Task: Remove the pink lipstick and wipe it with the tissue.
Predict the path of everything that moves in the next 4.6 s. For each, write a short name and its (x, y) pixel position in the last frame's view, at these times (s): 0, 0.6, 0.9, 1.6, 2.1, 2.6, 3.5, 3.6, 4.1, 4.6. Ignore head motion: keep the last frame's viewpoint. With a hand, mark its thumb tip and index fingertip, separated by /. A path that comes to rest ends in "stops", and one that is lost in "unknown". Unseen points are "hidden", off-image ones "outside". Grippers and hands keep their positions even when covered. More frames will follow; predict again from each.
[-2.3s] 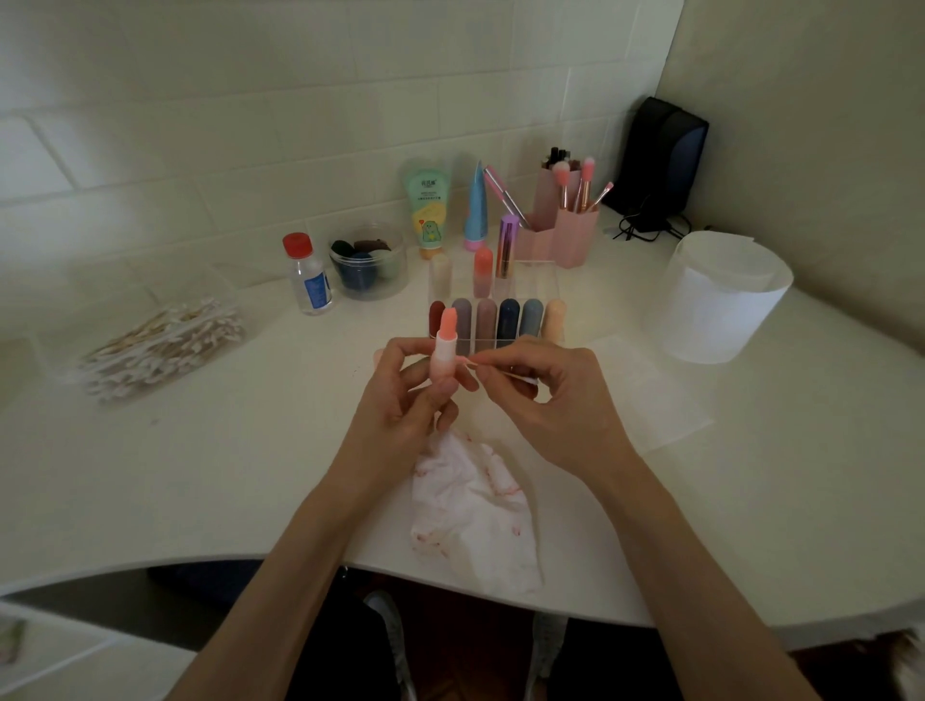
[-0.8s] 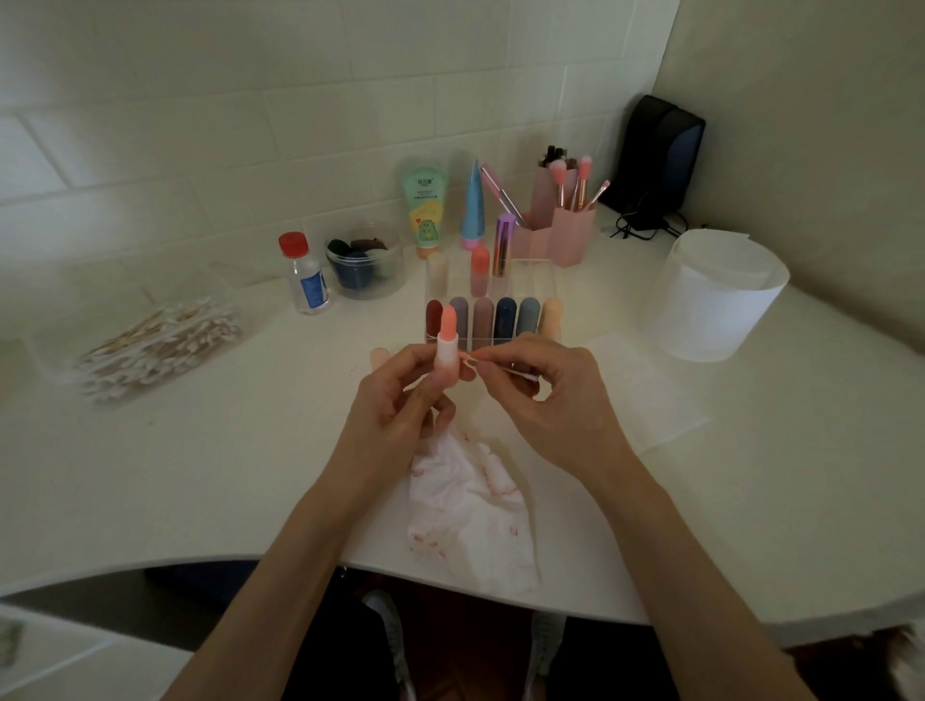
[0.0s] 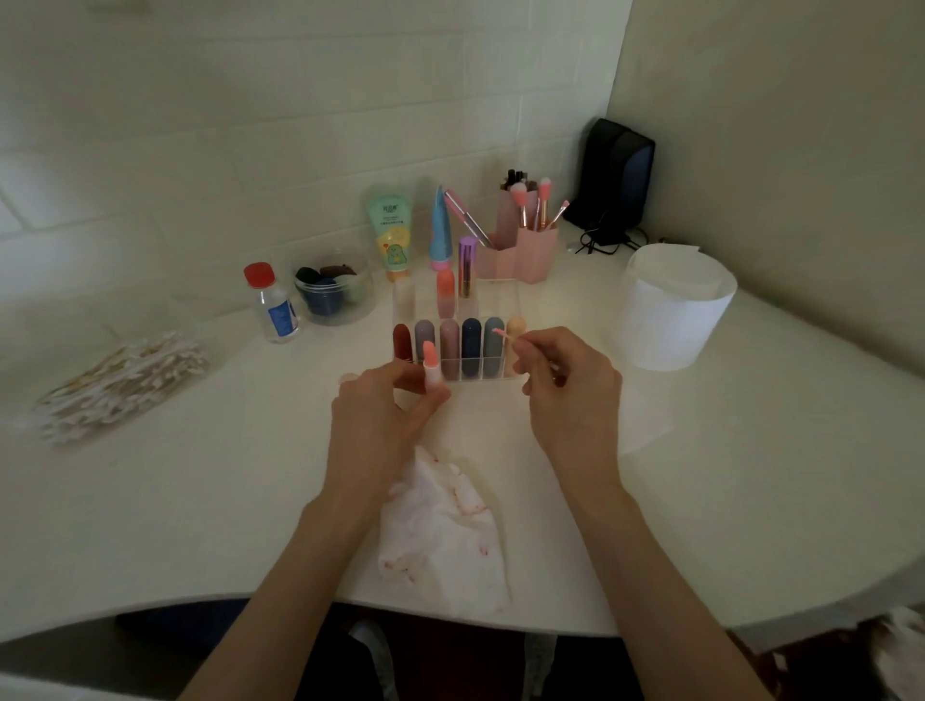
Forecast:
pale pink lipstick cap: (347, 380) (347, 380) (357, 382) (385, 385) (390, 396) (380, 393) (379, 391) (379, 393) (383, 394) (374, 391)
cotton swab: (523, 345) (518, 340) (504, 341) (445, 364) (421, 390) (407, 403) (412, 392) (426, 385) (416, 390) (408, 408)
left hand: (446, 379)/(435, 372) (447, 381)/(427, 381) (418, 376)/(399, 362) (380, 386)/(389, 382) (388, 398)/(393, 388) (379, 396)/(386, 386) (374, 396)/(383, 383) (377, 398)/(386, 386) (380, 398)/(388, 387) (370, 391)/(377, 381)
right hand: (524, 341)/(519, 345) (533, 346)/(509, 337) (521, 348)/(503, 337) (457, 367)/(457, 362) (438, 391)/(436, 386) (420, 407)/(417, 403) (427, 392)/(429, 392) (437, 382)/(440, 384) (426, 391)/(427, 387) (421, 408)/(423, 410)

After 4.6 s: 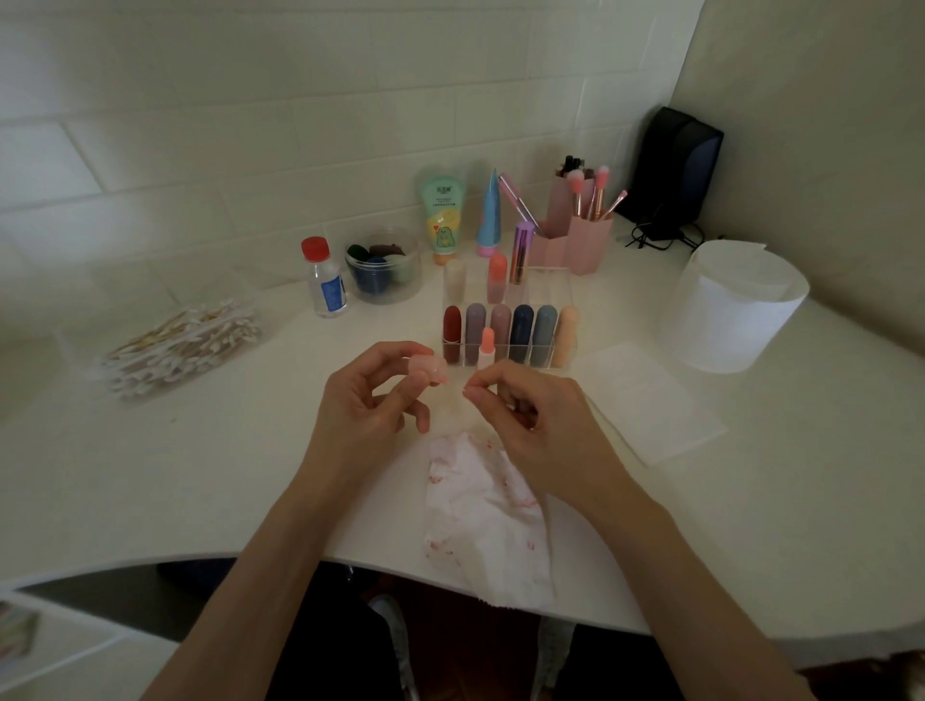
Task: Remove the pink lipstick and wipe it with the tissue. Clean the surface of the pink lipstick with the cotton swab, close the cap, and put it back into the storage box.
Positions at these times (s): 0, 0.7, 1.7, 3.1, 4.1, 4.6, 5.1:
pink lipstick with coral tip: (486, 354) (486, 354) (485, 362) (427, 365) (432, 371) (437, 379) (462, 365)
pale pink lipstick cap: (426, 370) (423, 364) (406, 371) (383, 377) (382, 385) (377, 383) (400, 359)
cotton swab: (464, 389) (616, 357) (622, 386) stops
left hand: (423, 370)/(429, 361) (432, 366)/(414, 363) (424, 370)/(414, 364) (419, 366)/(439, 357) (421, 371)/(436, 354) (432, 378)/(432, 371) (417, 345)/(417, 314)
right hand: (473, 391)/(473, 393) (622, 352)/(621, 352) (479, 379)/(495, 364) (441, 389)/(428, 378) (445, 382)/(431, 360) (435, 398)/(448, 369) (454, 381)/(471, 354)

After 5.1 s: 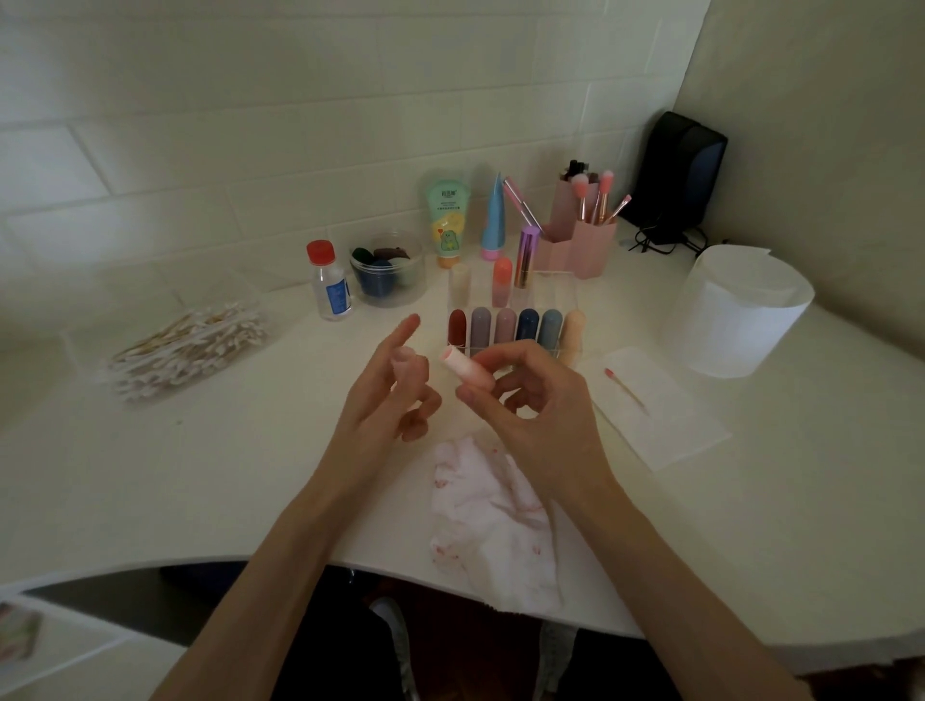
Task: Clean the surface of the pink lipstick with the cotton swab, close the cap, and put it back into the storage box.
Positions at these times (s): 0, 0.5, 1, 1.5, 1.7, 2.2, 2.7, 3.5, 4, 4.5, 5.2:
pink lipstick with coral tip: (470, 370) (474, 365) (458, 372) (458, 374) (459, 381) (462, 384) (456, 376) (487, 260) (484, 284) stops
pale pink lipstick cap: (406, 363) (423, 365) (431, 364) (435, 365) (438, 369) (440, 372) (435, 362) (482, 241) (483, 269) (481, 276) (481, 276)
coral lipstick cap: (502, 269) (502, 269) (502, 269) (502, 269) (502, 269) (502, 269) (502, 269) (502, 269) (502, 269) (502, 269) (484, 247)
left hand: (423, 349)/(423, 318) (433, 368)/(424, 361) (439, 377)/(439, 348) (427, 369)/(437, 340) (433, 375)/(442, 343) (436, 374)/(445, 347) (432, 366)/(439, 331) (485, 229)/(475, 222) (491, 260)/(480, 251) (493, 273)/(483, 249) (495, 249)/(495, 244)
right hand: (460, 386)/(477, 358) (473, 377)/(480, 349) (465, 390)/(472, 353) (466, 389)/(476, 357) (467, 399)/(474, 369) (481, 397)/(481, 378) (461, 397)/(471, 368) (508, 371)/(514, 337) (506, 370)/(512, 338) (506, 370)/(510, 338) (520, 354)/(526, 338)

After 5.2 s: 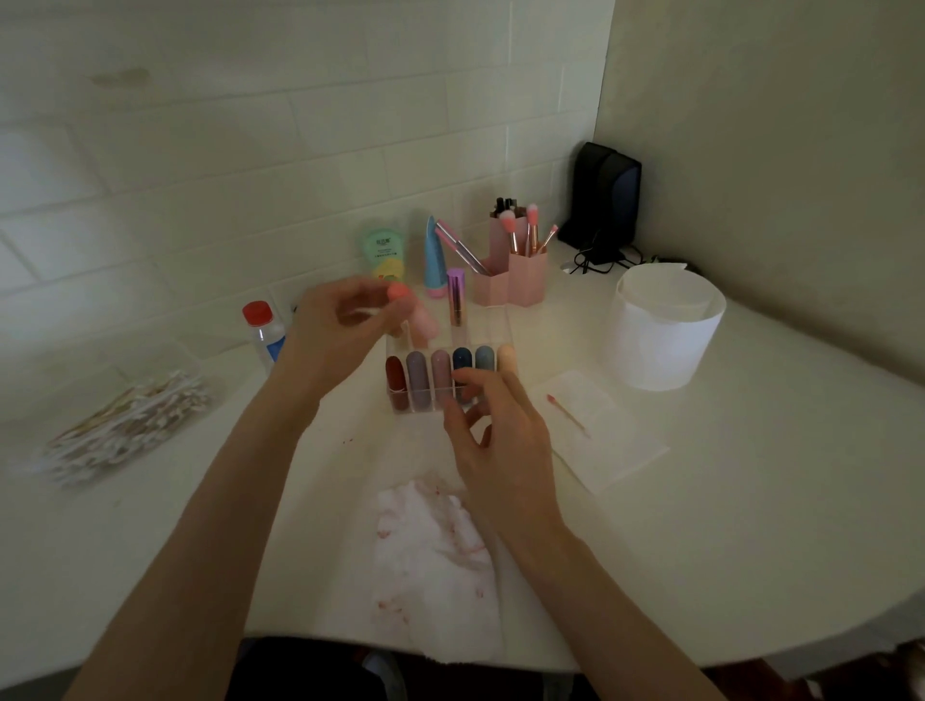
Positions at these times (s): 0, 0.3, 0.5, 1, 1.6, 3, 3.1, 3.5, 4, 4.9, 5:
pink lipstick with yellow tip: (421, 319) (432, 402) (428, 410) (416, 417) (422, 408) (384, 417) (392, 421) (391, 419) (386, 403) (359, 394) (369, 403)
coral lipstick cap: (402, 296) (412, 387) (398, 395) (384, 407) (303, 423) hidden hidden hidden hidden hidden (295, 438)
stained crumpled white tissue: (435, 569) (435, 569) (435, 569) (435, 569) (435, 569) (435, 569) (435, 569) (435, 569) (435, 569) (446, 496) (457, 477)
left hand: (411, 297)/(413, 292) (418, 390)/(423, 383) (404, 399)/(404, 387) (380, 407)/(389, 395) (310, 419)/(305, 404) (370, 410)/(382, 396) (377, 413)/(388, 402) (372, 408)/(386, 398) (390, 420)/(404, 392) (370, 407)/(394, 411) (376, 420)/(401, 431)
right hand: (449, 395)/(456, 378) (421, 408)/(433, 390) (410, 418)/(423, 396) (404, 426)/(416, 407) (414, 424)/(428, 399) (399, 428)/(397, 418) (391, 439)/(406, 411) (392, 440)/(404, 413) (407, 419)/(397, 409) (443, 451)/(450, 444) (460, 429)/(462, 420)

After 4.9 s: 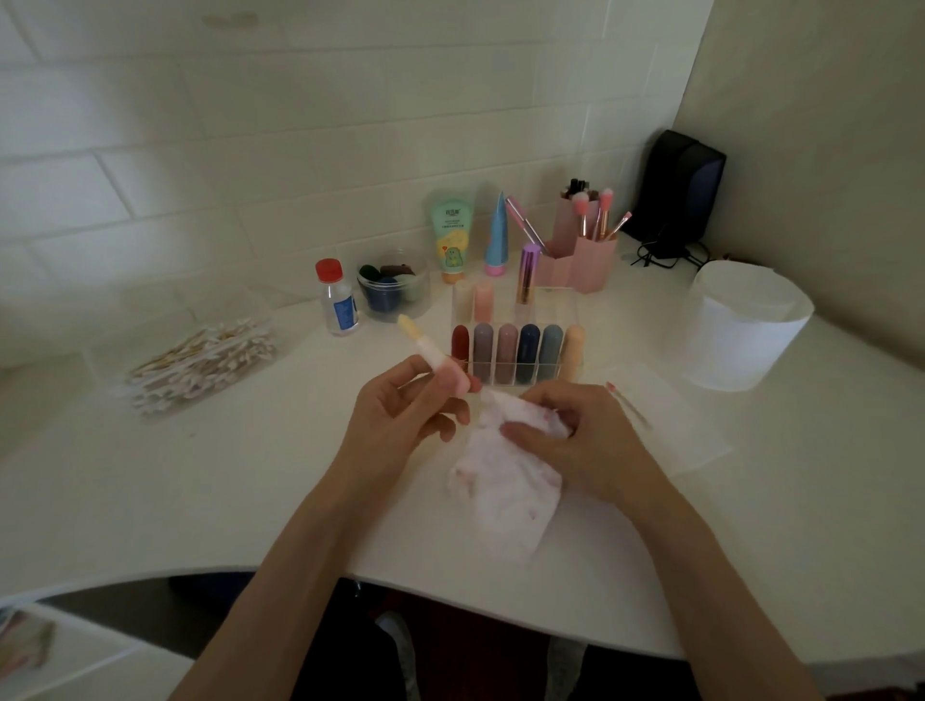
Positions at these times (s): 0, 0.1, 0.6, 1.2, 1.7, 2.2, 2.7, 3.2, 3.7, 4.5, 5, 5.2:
pink lipstick with yellow tip: (437, 357) (446, 366) (473, 388) (478, 400) (482, 389) (480, 383) (487, 381) stops
stained crumpled white tissue: (509, 467) (521, 450) (487, 455) (487, 467) (488, 458) (488, 455) (482, 451) (482, 452) (479, 452) (474, 446) stops
left hand: (448, 371)/(466, 378) (453, 383)/(474, 398) (460, 404)/(486, 418) (464, 420)/(487, 437) (464, 410)/(491, 413) (474, 420)/(482, 411) (465, 409)/(475, 405) (481, 417)/(478, 406) (472, 418)/(477, 412) (465, 407)/(479, 407) (460, 406)/(471, 402) (458, 405)/(480, 403)
right hand: (507, 424)/(513, 418) (525, 404)/(527, 396) (507, 391)/(488, 410) (494, 412)/(471, 405) (493, 394)/(474, 388) stops

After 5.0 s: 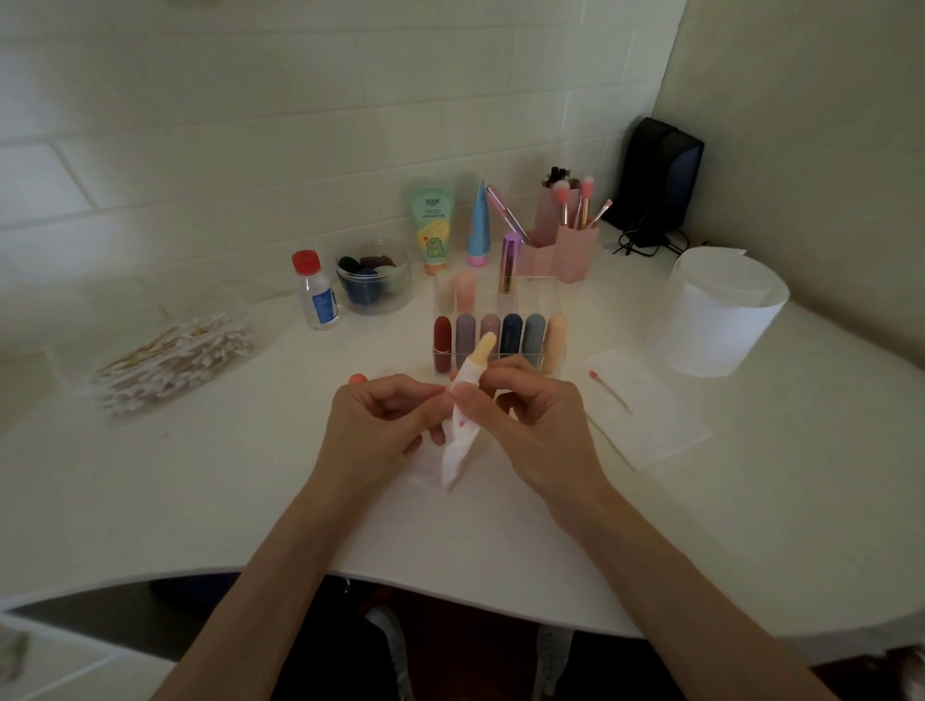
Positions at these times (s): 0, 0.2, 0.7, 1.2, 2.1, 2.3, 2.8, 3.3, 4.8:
coral lipstick cap: (357, 380) (357, 380) (357, 380) (357, 380) (357, 380) (357, 380) (357, 380) (360, 386) (411, 404)
stained crumpled white tissue: (454, 438) (456, 437) (456, 440) (461, 442) (516, 409) (515, 408) (510, 408) (484, 475) (434, 452)
left hand: (443, 398)/(454, 393) (441, 397)/(463, 394) (447, 403)/(459, 398) (457, 409)/(452, 400) (466, 383)/(457, 378) (466, 378)/(452, 370) (465, 388)/(444, 372) (374, 387)/(365, 369) (404, 409)/(418, 395)
right hand: (466, 389)/(458, 384) (470, 386)/(462, 380) (468, 386)/(462, 379) (470, 392)/(464, 389) (538, 355)/(540, 353) (536, 353)/(540, 352) (535, 353)/(533, 348) (470, 399)/(466, 384) (441, 426)/(436, 399)

